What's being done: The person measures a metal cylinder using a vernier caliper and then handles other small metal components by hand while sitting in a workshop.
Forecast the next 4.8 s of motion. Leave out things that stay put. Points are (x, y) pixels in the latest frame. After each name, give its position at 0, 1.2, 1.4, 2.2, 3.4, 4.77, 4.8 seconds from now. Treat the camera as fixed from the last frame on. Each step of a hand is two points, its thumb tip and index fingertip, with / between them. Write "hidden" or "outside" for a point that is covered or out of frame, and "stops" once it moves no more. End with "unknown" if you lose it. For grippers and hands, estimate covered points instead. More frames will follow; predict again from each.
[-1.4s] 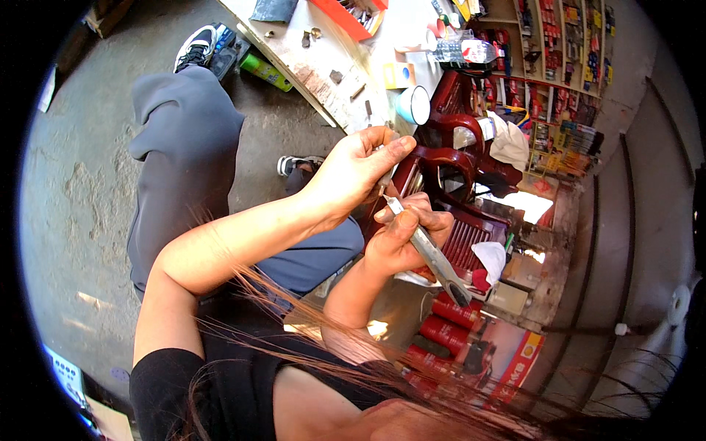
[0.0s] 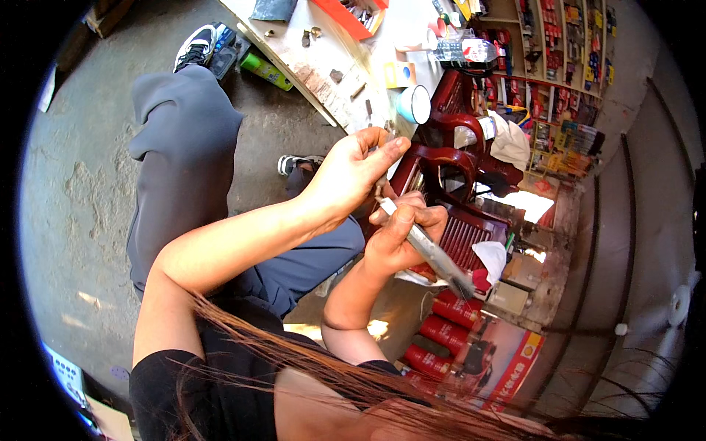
silver utility knife: (428, 250) (423, 255) (428, 253) (369, 256) (452, 248) (420, 269) (420, 269)
small metal rod: (383, 171) (382, 169) (384, 170) (402, 177) (403, 175) (393, 170) (394, 171)
left hand: (407, 141)/(398, 157) (406, 137)/(400, 153) (407, 139)/(400, 154) (421, 154)/(418, 167) (415, 143)/(414, 177) (407, 141)/(408, 165) (407, 140)/(407, 164)
right hand: (407, 207)/(407, 212) (407, 206)/(409, 215) (413, 209)/(408, 216) (370, 204)/(398, 190) (453, 220)/(435, 208) (409, 212)/(413, 224) (408, 211)/(413, 224)

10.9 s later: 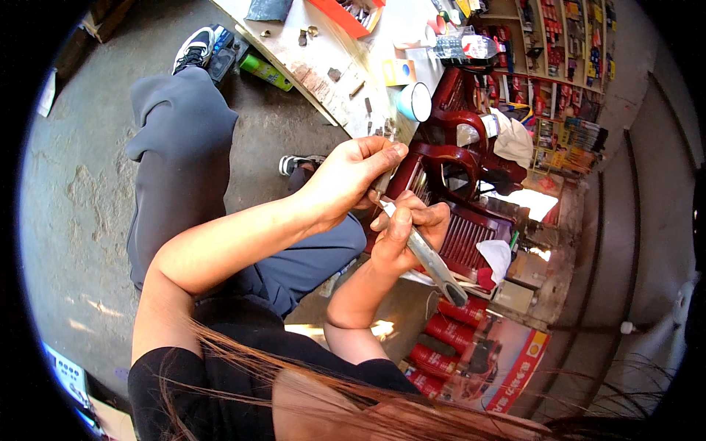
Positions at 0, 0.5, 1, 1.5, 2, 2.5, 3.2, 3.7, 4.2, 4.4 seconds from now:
silver utility knife: (425, 254) (416, 257) (429, 250) (421, 257) (427, 251) (391, 265) (394, 270) (426, 274) (425, 197) (430, 198)
small metal rod: (384, 175) (380, 175) (384, 181) (382, 179) (383, 179) (387, 172) (407, 157) (400, 150) (400, 160) (401, 160)
left hand: (402, 148)/(403, 163) (401, 148)/(401, 163) (404, 154)/(403, 170) (402, 152)/(401, 169) (408, 147)/(400, 165) (415, 145)/(400, 163) (421, 147)/(418, 165) (404, 124)/(412, 163) (409, 131)/(409, 173) (412, 130)/(411, 172)
right hand: (403, 207)/(412, 216) (391, 205)/(403, 215) (404, 210)/(412, 218) (394, 207)/(406, 216) (407, 214)/(412, 218) (364, 204)/(394, 212) (399, 201)/(408, 199) (445, 229)/(417, 199) (448, 192)/(436, 189) (450, 194)/(439, 183)

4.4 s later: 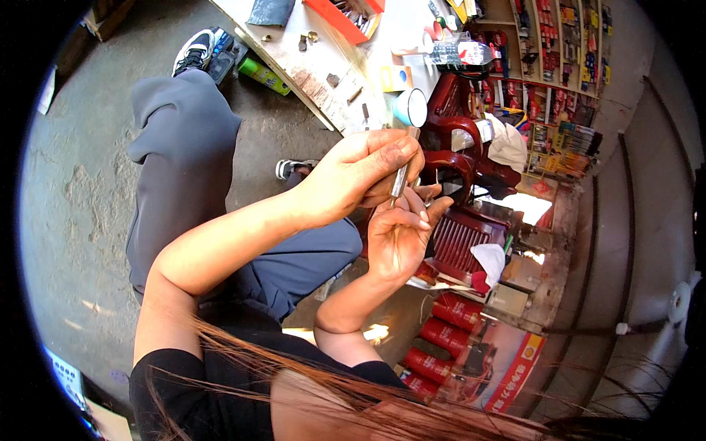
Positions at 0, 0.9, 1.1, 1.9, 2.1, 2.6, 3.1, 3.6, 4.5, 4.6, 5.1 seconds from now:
silver utility knife: (428, 204) (440, 289) (443, 287) (438, 277) (441, 269) (435, 265) (435, 263) (438, 265) (439, 258) stops
small metal rod: (403, 168) (406, 176) (405, 177) (398, 174) (398, 175) (393, 172) (394, 172) (397, 174) (395, 174) (394, 173) (389, 176)
left hand: (413, 139)/(411, 179) (417, 151)/(409, 190) (417, 153)/(408, 192) (410, 148)/(405, 184) (409, 147)/(406, 183) (402, 148)/(401, 180) (403, 146)/(403, 178) (406, 148)/(405, 181) (402, 149)/(403, 179) stops
right hand: (448, 199)/(437, 189) (428, 263)/(430, 238) (425, 256)/(427, 236) (413, 241)/(423, 222) (418, 238)/(421, 219) (412, 227)/(419, 215) (418, 226)/(418, 213) (422, 232)/(423, 220) (420, 226)/(422, 216) (420, 225)/(421, 214) (415, 222)/(415, 211)

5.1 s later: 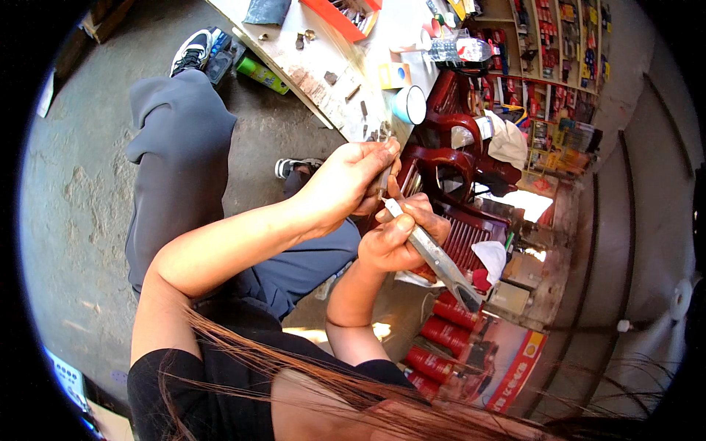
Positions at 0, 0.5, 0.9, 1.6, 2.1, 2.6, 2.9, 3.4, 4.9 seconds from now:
right hand: (413, 218)/(413, 207) (414, 217)/(414, 208) (417, 216)/(414, 206) (414, 210)/(411, 203) (422, 211)/(418, 204) (412, 206)/(408, 200) (423, 217)/(417, 205) (413, 216)/(413, 205) (399, 209)/(405, 201)

